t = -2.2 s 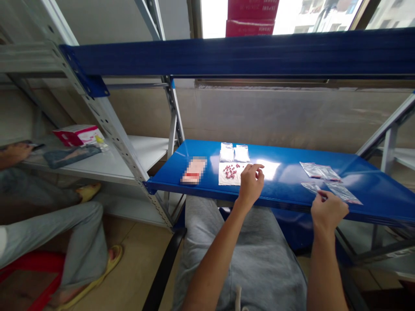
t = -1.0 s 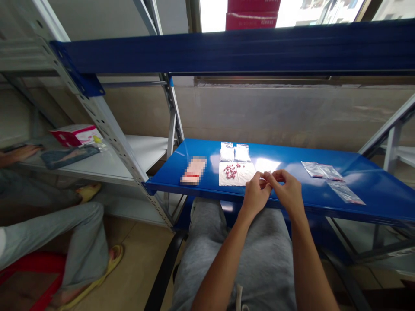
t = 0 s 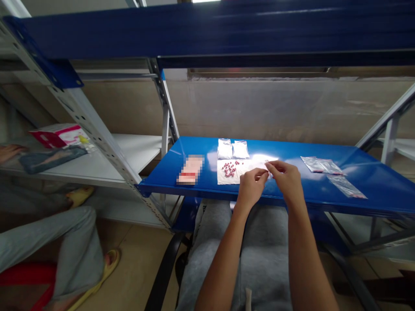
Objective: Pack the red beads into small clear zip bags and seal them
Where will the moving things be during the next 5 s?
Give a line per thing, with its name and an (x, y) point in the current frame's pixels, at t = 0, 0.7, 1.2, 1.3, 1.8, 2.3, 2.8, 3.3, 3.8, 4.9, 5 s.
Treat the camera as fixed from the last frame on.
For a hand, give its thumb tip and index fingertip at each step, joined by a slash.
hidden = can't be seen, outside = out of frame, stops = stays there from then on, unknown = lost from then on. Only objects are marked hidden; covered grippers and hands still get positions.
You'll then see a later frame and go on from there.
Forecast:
small clear zip bag: (268, 169) (273, 166) (273, 167) (271, 164) (285, 167) (257, 167) (251, 167) (249, 167) (249, 174) (242, 156) (244, 153)
left hand: (270, 173)/(272, 172) (230, 196)/(225, 193) (229, 204)/(225, 199) (229, 205)/(225, 198) (227, 205)/(223, 199) (257, 173)/(256, 167) (250, 168)/(251, 169) (239, 169)/(247, 168) (241, 171)/(249, 168) (229, 157)/(233, 152) (233, 158)/(235, 152)
right hand: (267, 163)/(266, 165) (278, 157)/(275, 160) (277, 157)/(274, 160) (275, 156)/(273, 159) (283, 157)/(281, 160) (259, 161)/(260, 162) (252, 165)/(252, 166) (256, 167)/(252, 167) (252, 170)/(247, 168) (255, 153)/(256, 156) (252, 151)/(251, 155)

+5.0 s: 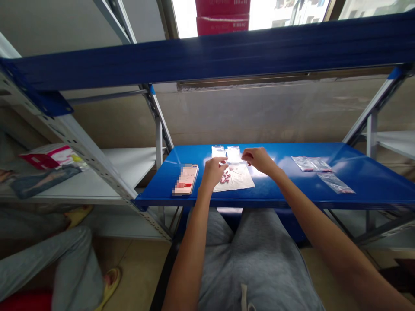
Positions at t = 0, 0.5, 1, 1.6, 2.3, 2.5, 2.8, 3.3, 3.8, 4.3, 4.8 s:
small clear zip bag: (235, 162) (232, 165) (234, 165) (235, 168) (249, 156) (252, 156) (251, 149) (252, 155) (249, 157) stops
small clear zip bag: (336, 183) (336, 183) (336, 183) (336, 183) (336, 183) (336, 183) (336, 183) (336, 183) (327, 177) (316, 180) (249, 170)
left hand: (226, 165)/(228, 160) (230, 169)/(230, 168) (228, 169)/(229, 168) (228, 168)/(228, 164) (240, 165)/(239, 161) (240, 159)/(242, 155) (245, 147)/(248, 144) (255, 158)/(258, 154) (254, 178)/(259, 175) (274, 199)/(279, 197) (245, 169)/(242, 164)
right hand: (244, 157)/(244, 162) (237, 160)/(236, 165) (236, 166)/(238, 161) (241, 170)/(241, 170) (243, 165)/(246, 166) (258, 156)/(261, 154) (257, 157)/(258, 149) (252, 162)/(250, 158) (333, 178)/(336, 176) (326, 186)/(322, 184) (257, 174)/(251, 172)

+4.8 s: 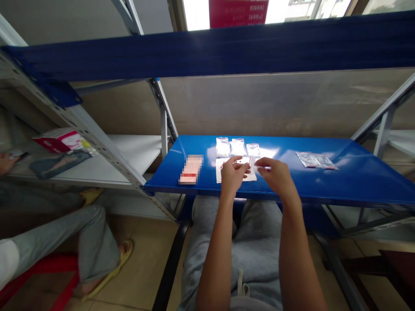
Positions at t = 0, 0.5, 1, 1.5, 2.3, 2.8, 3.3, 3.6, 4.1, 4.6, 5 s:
small clear zip bag: (253, 166) (246, 180) (249, 177) (251, 181) (249, 181) (250, 180) (248, 178) (245, 179) (243, 175) (241, 173) (244, 173)
left hand: (249, 163)/(246, 158) (246, 177)/(245, 172) (249, 173)/(248, 166) (256, 177)/(250, 173) (257, 176)/(248, 173) (251, 174)/(247, 171) (242, 172)/(249, 175) (237, 173)/(249, 173) (236, 170)/(240, 165) (236, 168)/(236, 162) (242, 178)/(240, 165)
right hand: (260, 169)/(254, 167) (255, 176)/(250, 174) (250, 170)/(249, 174) (249, 172)/(248, 179) (248, 175)/(247, 177) (249, 172)/(249, 177) (252, 172)/(252, 179) (250, 174)/(253, 183) (252, 166)/(252, 174) (246, 174)/(246, 176) (253, 174)/(253, 175)

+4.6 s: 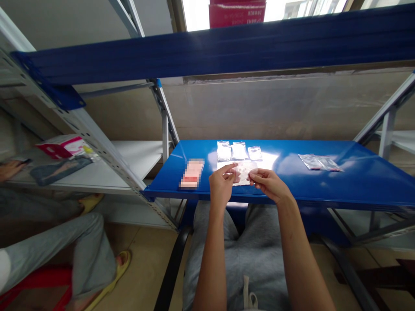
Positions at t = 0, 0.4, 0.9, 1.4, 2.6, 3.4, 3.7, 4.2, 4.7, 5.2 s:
small clear zip bag: (244, 174) (248, 174) (241, 164) (240, 166) (242, 168) (250, 169) (252, 170) (258, 166) (257, 166) (254, 167)
left hand: (238, 170)/(238, 164) (245, 180)/(242, 167) (234, 168)/(233, 162) (235, 171)/(236, 170) (234, 171)/(236, 170) (240, 176)/(238, 174) (246, 179)/(247, 180) (233, 171)/(233, 171) (233, 171)/(233, 169) (246, 180)/(247, 181)
right hand: (248, 175)/(249, 178) (256, 175)/(256, 177) (256, 158)/(255, 163) (251, 161)/(250, 166) (249, 172)/(248, 172) (250, 171)/(251, 172) (249, 173)/(250, 175) (255, 172)/(257, 174) (254, 173)/(255, 175) (250, 173)/(250, 175)

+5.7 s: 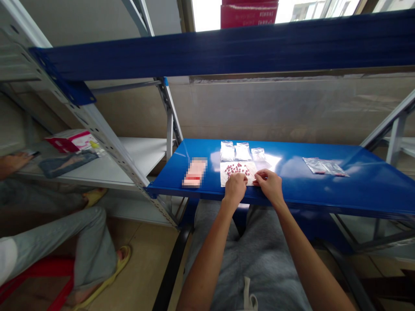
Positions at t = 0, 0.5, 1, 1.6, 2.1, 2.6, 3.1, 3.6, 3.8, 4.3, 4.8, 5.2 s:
small clear zip bag: (258, 168) (262, 167) (253, 168) (262, 161) (260, 150) (258, 153) stops
small clear zip bag: (316, 165) (316, 165) (316, 165) (316, 165) (316, 165) (316, 165) (297, 165) (282, 181) (271, 177) (260, 171) stops
left hand: (246, 181)/(248, 182) (229, 165)/(234, 164) (239, 170)/(241, 169) (251, 160)/(250, 160) (259, 133)/(256, 132) (274, 155)/(275, 152) (289, 175)/(284, 167) (282, 183)/(273, 174) (274, 177)/(269, 170) (260, 171)/(262, 165) (261, 173)/(263, 171) (262, 172)/(262, 164)
right hand: (255, 174)/(255, 176) (259, 173)/(259, 175) (255, 172)/(256, 173) (273, 164)/(275, 158) (263, 153)/(265, 153) (280, 153)/(282, 149) (299, 171)/(298, 167) (283, 185)/(282, 188) (274, 181)/(272, 184) (261, 171)/(262, 174) (260, 167)/(263, 173) (261, 168)/(262, 172)

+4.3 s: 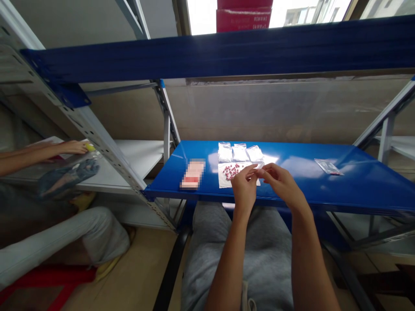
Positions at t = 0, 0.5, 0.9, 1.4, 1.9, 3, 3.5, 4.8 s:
small clear zip bag: (257, 171) (258, 173) (257, 171) (255, 176) (252, 176) (246, 175) (243, 170) (238, 170)
left hand: (258, 171)/(260, 166) (258, 173)/(261, 172) (259, 173)/(259, 164) (254, 173)/(258, 174) (252, 171)/(255, 171) (239, 172)/(242, 170) (240, 168)/(241, 165) (233, 174)/(234, 167)
right hand: (259, 171)/(259, 174) (257, 167)/(261, 173) (258, 168)/(259, 172) (254, 172)/(257, 175) (255, 171)/(256, 175) (251, 174)/(254, 179) (249, 172)/(246, 173) (247, 164)/(243, 168)

